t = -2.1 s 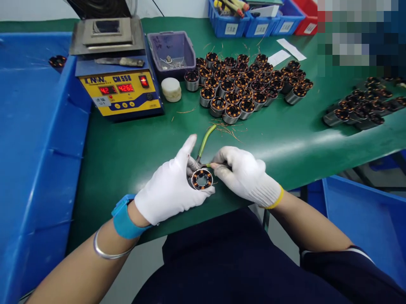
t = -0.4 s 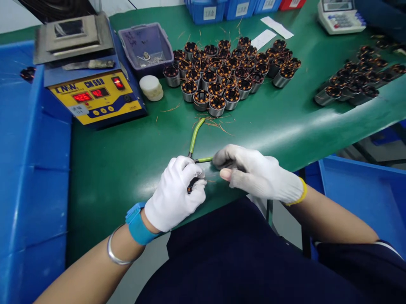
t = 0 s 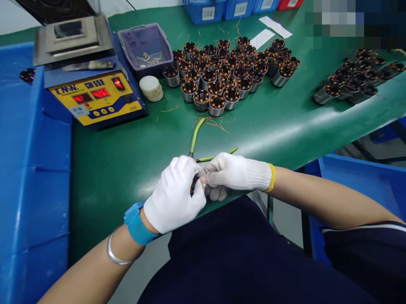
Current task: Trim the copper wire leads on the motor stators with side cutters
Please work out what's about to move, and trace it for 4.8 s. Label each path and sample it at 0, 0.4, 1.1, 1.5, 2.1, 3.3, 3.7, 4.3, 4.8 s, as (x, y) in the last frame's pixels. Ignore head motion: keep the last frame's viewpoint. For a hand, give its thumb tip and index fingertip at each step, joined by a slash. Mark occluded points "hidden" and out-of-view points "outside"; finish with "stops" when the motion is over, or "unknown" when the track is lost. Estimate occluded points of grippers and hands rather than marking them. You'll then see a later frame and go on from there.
green-handled side cutters: (195, 153) (195, 153) (195, 153) (195, 153) (195, 153) (195, 153) (195, 153) (196, 155) (197, 140)
copper-wound motor stator: (197, 182) (194, 181) (201, 183) (207, 198) (210, 210) (196, 188) (184, 186) (166, 172) (168, 168)
left hand: (198, 183)/(201, 180) (204, 195)/(200, 155) (202, 197)/(205, 174) (196, 210)/(193, 201) (205, 235)/(202, 235) (209, 192)/(208, 176) (192, 188)/(184, 179) (175, 172)/(170, 167) (174, 167)/(174, 167)
right hand: (191, 188)/(205, 190) (201, 183)/(206, 191) (214, 195)/(217, 204) (223, 201)/(229, 211) (224, 199)/(227, 212) (216, 183)/(209, 176) (227, 162)/(222, 150) (217, 172)/(197, 137) (208, 146)/(204, 133)

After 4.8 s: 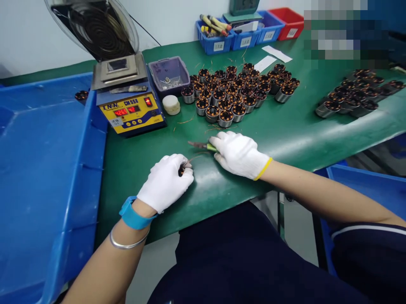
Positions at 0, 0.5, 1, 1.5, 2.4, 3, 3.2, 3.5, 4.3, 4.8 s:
green-handled side cutters: (207, 147) (218, 172) (210, 173) (213, 156) (238, 137) stops
copper-wound motor stator: (183, 170) (181, 168) (182, 168) (178, 174) (320, 108) hidden hidden hidden hidden hidden
copper-wound motor stator: (284, 92) (284, 92) (284, 92) (284, 92) (284, 92) (286, 92) (290, 85) (216, 182) (211, 180) (210, 180)
left hand: (188, 169)/(187, 170) (187, 163)/(191, 169) (189, 163)/(189, 170) (162, 140)/(161, 135) (183, 141)/(176, 138) (191, 150)/(181, 144) (194, 152)/(183, 143) (214, 200)/(207, 150) (220, 186)/(214, 160) (217, 188)/(213, 154)
right hand: (217, 153)/(214, 141) (220, 187)/(206, 172) (209, 188)/(199, 178) (218, 170)/(215, 153) (306, 112)/(322, 96) (277, 100)/(308, 79) (278, 90)/(308, 67) (219, 185)/(215, 145) (223, 167)/(227, 172) (221, 172)/(224, 171)

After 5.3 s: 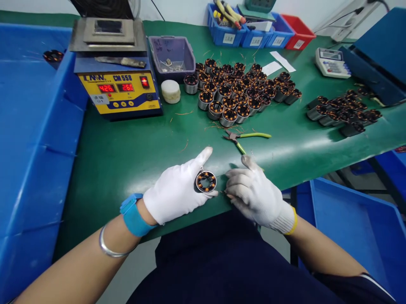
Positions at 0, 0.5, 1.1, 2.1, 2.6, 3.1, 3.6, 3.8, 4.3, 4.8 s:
copper-wound motor stator: (206, 182) (205, 182) (205, 184) (204, 184) (204, 187) (207, 189) (211, 190) (210, 190) (212, 190) (209, 189)
left hand: (211, 192)/(208, 148) (212, 189)/(198, 140) (209, 199)/(207, 150) (213, 193)/(205, 175) (217, 192)/(215, 177) (216, 196)/(217, 180) (213, 188)/(217, 186) (214, 187)/(218, 188) (212, 188)/(217, 188) (219, 211)/(219, 165)
right hand: (233, 193)/(229, 194) (209, 173)/(208, 174) (212, 206)/(213, 167) (212, 192)/(208, 179) (223, 188)/(220, 192) (229, 193)/(229, 199) (229, 189)/(233, 196) (236, 183)/(231, 181) (212, 195)/(220, 197) (216, 191)/(222, 197)

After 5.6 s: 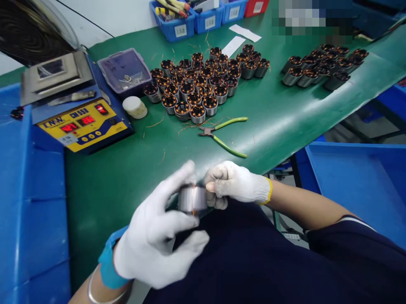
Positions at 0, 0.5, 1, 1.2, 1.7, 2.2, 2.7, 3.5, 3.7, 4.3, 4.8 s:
green-handled side cutters: (214, 133) (214, 133) (214, 133) (214, 133) (214, 133) (214, 133) (216, 137) (210, 181) (205, 184) (201, 182) (202, 164)
copper-wound motor stator: (193, 199) (191, 194) (186, 214) (180, 252) (184, 195) (168, 185) (164, 183) (165, 179) (165, 178) (165, 179) (162, 184)
left hand: (197, 224)/(192, 224) (199, 213)/(194, 192) (201, 239)/(196, 206) (184, 241)/(182, 220) (198, 198)/(195, 180) (182, 189)/(177, 173) (175, 177)/(177, 180) (174, 171)/(178, 176) (175, 171)/(178, 176) (175, 171)/(179, 176) (123, 156)/(136, 154)
right hand: (203, 192)/(209, 197) (202, 203)/(211, 206) (203, 212)/(212, 211) (197, 226)/(210, 218) (203, 195)/(198, 178) (230, 153)/(229, 122) (232, 145)/(223, 125) (216, 201)/(201, 187) (204, 205)/(196, 191) (200, 202)/(193, 191) (205, 179)/(204, 159)

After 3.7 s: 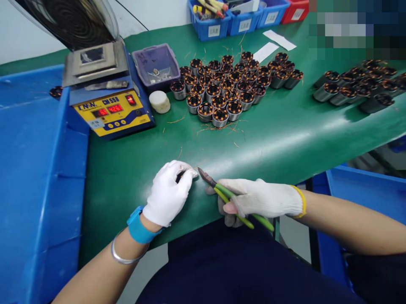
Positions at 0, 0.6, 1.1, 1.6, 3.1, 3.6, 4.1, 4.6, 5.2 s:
green-handled side cutters: (220, 190) (216, 187) (218, 169) (216, 168) (225, 160) (225, 151) (220, 152) (223, 150) (223, 150)
copper-wound motor stator: (181, 177) (181, 177) (178, 182) (241, 140) hidden hidden hidden hidden hidden
copper-wound motor stator: (219, 118) (219, 118) (219, 118) (219, 118) (187, 186) (193, 178) (197, 177) stops
left hand: (191, 171)/(193, 176) (191, 170)/(193, 177) (148, 148)/(158, 148) (147, 141)/(147, 141) (188, 196)/(187, 154) (193, 192)/(180, 143) (200, 190)/(183, 145) (191, 185)/(194, 152) (196, 185)/(182, 141)
right hand: (219, 212)/(208, 195) (214, 208)/(206, 195) (219, 184)/(220, 164) (237, 145)/(238, 130) (230, 175)/(226, 159) (186, 182)/(188, 166) (222, 152)/(226, 152) (191, 179)/(195, 176) (203, 169)/(205, 171)

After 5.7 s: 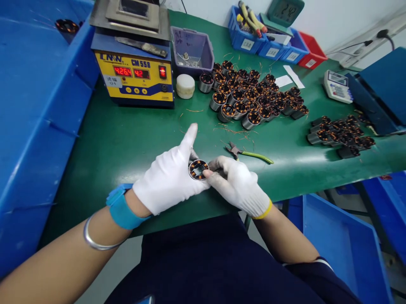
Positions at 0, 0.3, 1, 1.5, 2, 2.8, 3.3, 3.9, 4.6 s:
green-handled side cutters: (239, 153) (239, 153) (245, 163) (246, 156) stops
copper-wound motor stator: (199, 170) (199, 169) (201, 172) (197, 171) (196, 170) (193, 171) (196, 174) (202, 177) (204, 176)
left hand: (209, 178)/(193, 123) (208, 176)/(198, 128) (200, 178)/(199, 131) (199, 176)/(200, 133) (198, 175)/(202, 134) (199, 175)/(198, 164) (206, 176)/(207, 169) (208, 174)/(208, 177) (208, 191)/(215, 156)
right hand: (209, 172)/(211, 172) (213, 167)/(215, 172) (219, 173)/(227, 154) (229, 171)/(228, 170) (221, 171)/(216, 161) (207, 177)/(203, 164) (213, 173)/(206, 174) (220, 170)/(216, 158) (205, 175)/(213, 180)

